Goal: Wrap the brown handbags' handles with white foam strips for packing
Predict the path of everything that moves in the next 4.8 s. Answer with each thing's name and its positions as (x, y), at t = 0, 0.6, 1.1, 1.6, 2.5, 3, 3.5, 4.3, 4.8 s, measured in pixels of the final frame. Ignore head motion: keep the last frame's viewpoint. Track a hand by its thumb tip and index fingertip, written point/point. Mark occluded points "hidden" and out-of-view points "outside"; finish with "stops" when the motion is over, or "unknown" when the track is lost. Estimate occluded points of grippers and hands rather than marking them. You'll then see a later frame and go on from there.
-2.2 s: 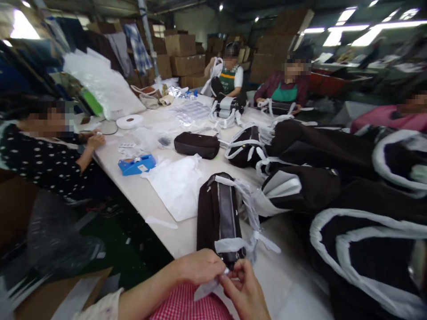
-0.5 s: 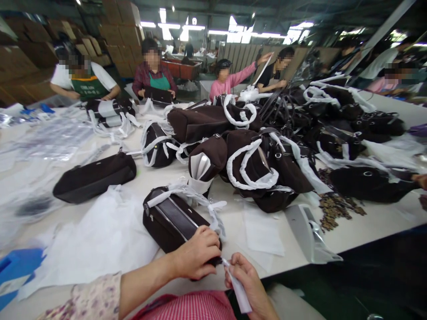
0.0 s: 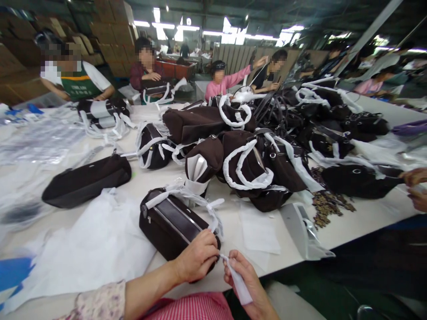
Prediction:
white foam strip: (239, 283) (242, 267) (244, 263) (242, 257) (250, 262) (251, 265) (249, 264) (235, 253) (232, 253)
left hand: (217, 256)/(221, 261) (215, 252)/(224, 247) (212, 253)/(218, 251) (215, 253)/(218, 249) (222, 252)/(220, 252) (219, 252)/(221, 258) (218, 243)/(224, 250) (217, 245)/(222, 245) (215, 247)/(224, 244)
right hand: (231, 260)/(231, 260) (224, 254)/(224, 249) (225, 253)/(225, 252) (225, 249)/(226, 249) (230, 251)/(228, 249) (229, 253)/(228, 254) (229, 251)/(226, 253) (221, 246)/(220, 247) (217, 244)/(215, 244)

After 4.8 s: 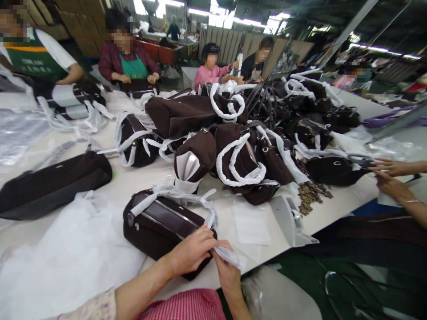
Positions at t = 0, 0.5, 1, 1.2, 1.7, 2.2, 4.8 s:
brown handbag with leather top panel: (167, 231) (167, 231) (166, 232) (167, 234) (169, 238) (172, 251) (167, 257)
white foam strip: (228, 256) (230, 262) (216, 247) (214, 249) (211, 261) (226, 289) (216, 316)
left hand: (211, 252)/(220, 249) (211, 249)/(218, 251) (211, 246)/(216, 249) (211, 249)/(215, 251) (205, 270)/(213, 276) (211, 275)/(217, 281) (200, 280)/(201, 287)
right hand: (212, 248)/(210, 248) (234, 266)/(234, 245) (219, 252)/(217, 242) (218, 248)/(216, 253) (211, 257)/(214, 268) (206, 280)/(217, 288) (231, 293)/(239, 291)

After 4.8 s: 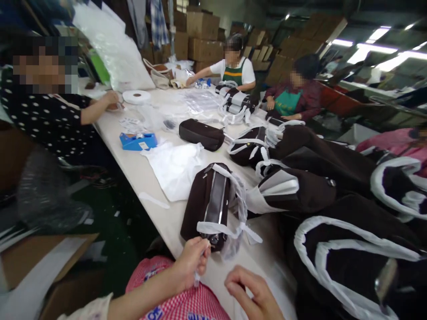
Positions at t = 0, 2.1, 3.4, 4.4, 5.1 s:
brown handbag with leather top panel: (210, 206) (204, 206) stops
white foam strip: (198, 271) (194, 267) (191, 269) (186, 248) (182, 234)
left hand: (211, 243)/(206, 247) (200, 241)/(197, 242) (185, 239)/(191, 242) (189, 239)/(198, 231) (191, 233)/(191, 234)
right hand: (224, 279)/(226, 293) (203, 247)/(201, 243) (199, 248)/(195, 247) (196, 241)/(197, 246) (203, 236)/(203, 222)

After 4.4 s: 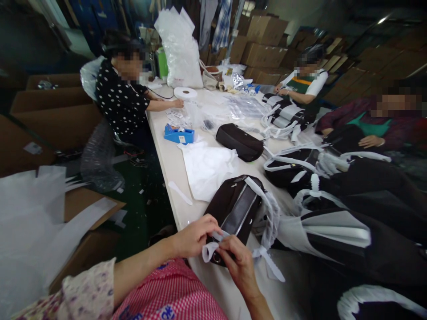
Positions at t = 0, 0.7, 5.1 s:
brown handbag with leather top panel: (234, 216) (232, 217) (250, 97)
brown handbag with white padded top: (334, 231) (334, 231) (248, 232)
white foam strip: (209, 251) (207, 235) hidden
left hand: (216, 243)/(227, 240) (217, 238)/(216, 239) (234, 240)/(239, 244)
right hand: (219, 247)/(219, 253) (228, 246)/(231, 231) unknown

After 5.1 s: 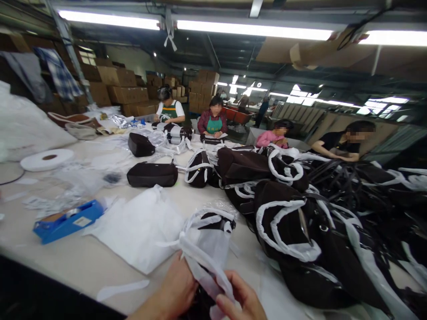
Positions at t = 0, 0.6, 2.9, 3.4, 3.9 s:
brown handbag with white padded top: (206, 258) (204, 268) hidden (170, 157) (170, 157)
brown handbag with looped wrapped handles: (286, 224) (286, 224) (286, 224) (278, 217) (258, 212)
left hand: (200, 282)/(206, 280) outside/(202, 282) unknown

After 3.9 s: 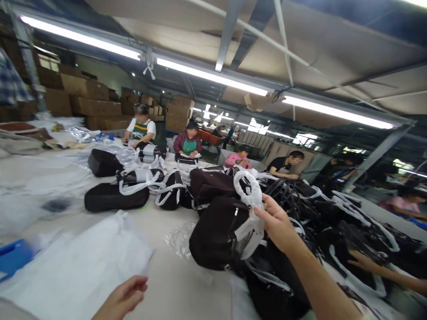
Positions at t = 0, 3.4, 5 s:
brown handbag with looped wrapped handles: (223, 233) (174, 313) hidden
left hand: (147, 293)/(151, 280) outside unknown
right hand: (253, 206)/(251, 196) (181, 319)/outside unknown

